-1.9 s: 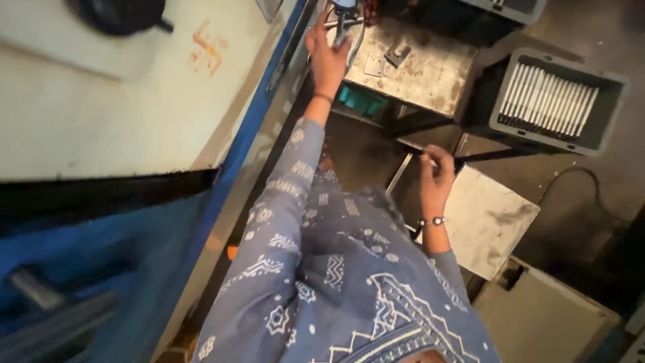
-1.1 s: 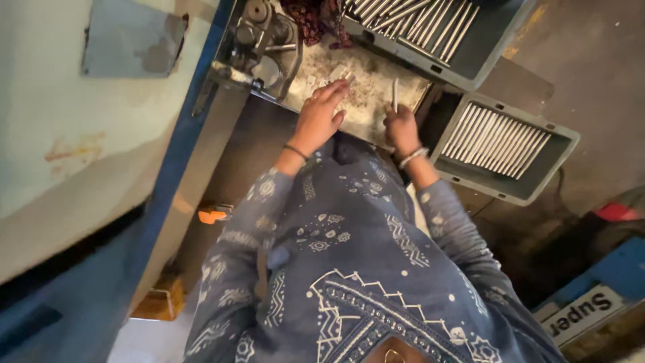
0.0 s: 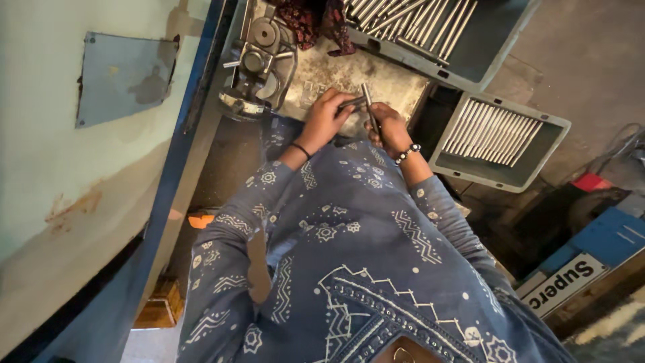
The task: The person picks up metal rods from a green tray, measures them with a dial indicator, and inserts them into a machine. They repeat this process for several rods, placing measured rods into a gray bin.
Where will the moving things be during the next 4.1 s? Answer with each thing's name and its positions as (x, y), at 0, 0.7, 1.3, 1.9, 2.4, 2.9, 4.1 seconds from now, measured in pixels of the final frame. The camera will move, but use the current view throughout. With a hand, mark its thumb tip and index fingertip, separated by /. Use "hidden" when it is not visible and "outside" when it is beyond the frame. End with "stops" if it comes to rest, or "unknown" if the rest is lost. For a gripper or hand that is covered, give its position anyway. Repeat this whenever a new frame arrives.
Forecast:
machined steel rod: (370, 107) (364, 102) (374, 82) (362, 76) (349, 78) (340, 95) (490, 125)
dark U-shaped snap gauge: (353, 103) (362, 99) (361, 90) (348, 96) stops
light flat snap gauge: (314, 93) (314, 93) (314, 93) (317, 79) (324, 85) (337, 91) (331, 83)
left hand: (365, 98)/(368, 84) (362, 94)/(371, 82) (364, 83)/(373, 69) (324, 78)/(301, 47) (334, 71)/(332, 60) (351, 49)/(364, 60) (338, 71)/(338, 47)
right hand: (367, 93)/(356, 98) (360, 87)/(346, 101) (361, 56)/(363, 81) (343, 55)/(342, 76) (332, 56)/(327, 67) (322, 86)/(321, 84) (497, 99)/(518, 93)

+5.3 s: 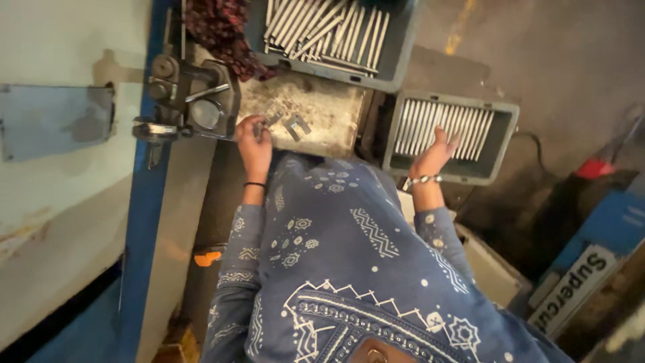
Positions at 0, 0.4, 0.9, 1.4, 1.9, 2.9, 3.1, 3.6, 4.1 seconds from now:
steel rod blank: hidden hidden (332, 2) (321, 53) (180, 258) hidden hidden hidden outside
left hand: (267, 117)/(263, 103) (254, 134)/(245, 124) (222, 191)/(215, 190) (164, 259)/(156, 258) (143, 328)/(137, 324) outside outside outside outside
right hand: (442, 110)/(450, 96) (331, 27)/(318, 3) (326, 16)/(330, 2) outside/(332, 14) (138, 229)/(140, 251) (21, 283)/(12, 284) (8, 284)/(0, 282) outside outside

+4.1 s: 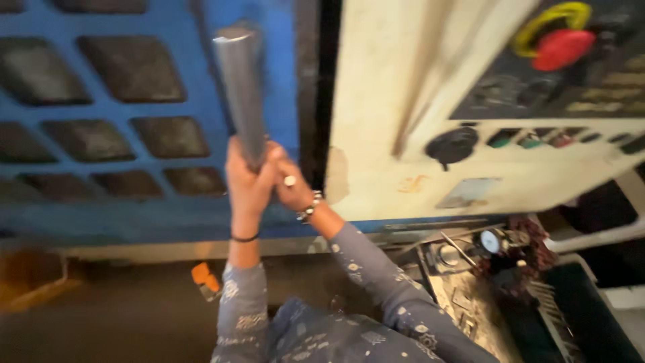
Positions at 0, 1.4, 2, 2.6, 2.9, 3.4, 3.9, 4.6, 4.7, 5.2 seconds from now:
steel rod blank: (289, 182) (282, 188) stops
left hand: (276, 151)/(261, 139) (270, 156)/(254, 144) (265, 158)/(251, 144) stops
right hand: (275, 174)/(264, 161) (261, 177)/(252, 161) (256, 178)/(249, 154) stops

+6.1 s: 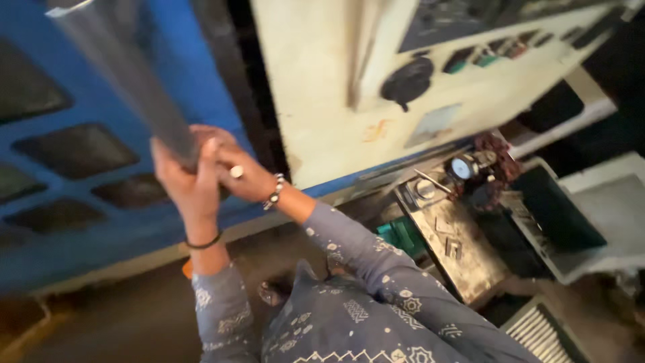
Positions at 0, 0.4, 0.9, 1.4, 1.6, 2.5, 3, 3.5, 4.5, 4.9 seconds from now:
steel rod blank: (237, 171) (234, 173) (235, 173) (235, 173) hidden hidden (235, 173) (249, 162) (224, 169) (207, 177)
left hand: (212, 140)/(186, 130) (208, 142)/(186, 130) (208, 142)/(187, 129) (209, 142)/(187, 128) (210, 141)/(186, 126) (210, 144)/(189, 130) (208, 143)/(185, 131) (218, 133)/(198, 125) (192, 136)/(170, 129) (176, 147)/(155, 140)
right hand: (212, 167)/(197, 150) (206, 171)/(188, 139) stops

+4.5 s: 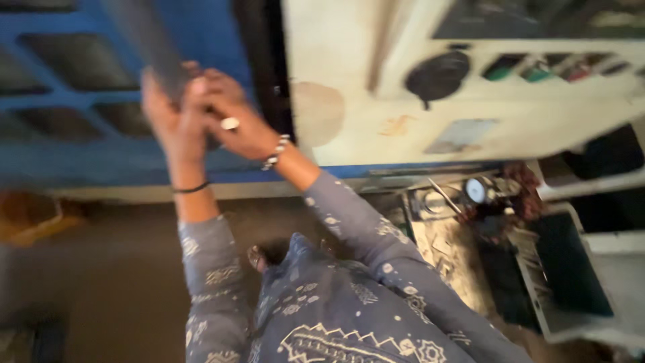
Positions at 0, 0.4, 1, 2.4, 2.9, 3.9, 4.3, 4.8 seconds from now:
steel rod blank: (230, 124) (210, 126) (230, 124) (221, 142) (223, 141) (225, 145) stops
left hand: (200, 80)/(183, 67) (180, 86)/(165, 74) (204, 83)/(186, 70) (215, 72)/(202, 60) (209, 74)/(201, 62) (209, 87)/(209, 85) (216, 82)/(213, 80) (220, 80)/(217, 79)
right hand: (202, 119)/(193, 96) (181, 127)/(172, 85) (203, 119)/(192, 91) (208, 89)/(202, 55) (203, 90)/(191, 70) (208, 109)/(197, 78) (214, 105)/(203, 81) (219, 103)/(212, 71)

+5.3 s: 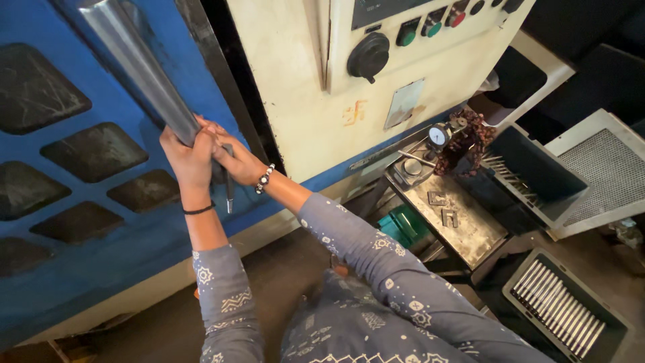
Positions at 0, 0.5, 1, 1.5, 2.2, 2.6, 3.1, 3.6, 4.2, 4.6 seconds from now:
steel rod blank: (229, 184) (227, 187) (230, 188) (220, 176) (219, 172) (225, 170) (233, 169) (233, 170) (225, 171) (228, 171)
left hand: (207, 126)/(203, 125) (202, 132)/(200, 131) (200, 139)/(196, 135) (197, 142)/(196, 141) (200, 145)/(198, 144) (206, 146)/(199, 138) (212, 146)/(204, 137) (208, 144)/(198, 133) stops
right hand: (211, 148)/(190, 129) (203, 157)/(185, 137) (198, 168)/(180, 141) (194, 177)/(174, 151) (198, 182)/(176, 149) (204, 179)/(189, 152) (214, 171)/(196, 144) (211, 170)/(194, 144) (202, 175)/(185, 147) (204, 174)/(189, 143)

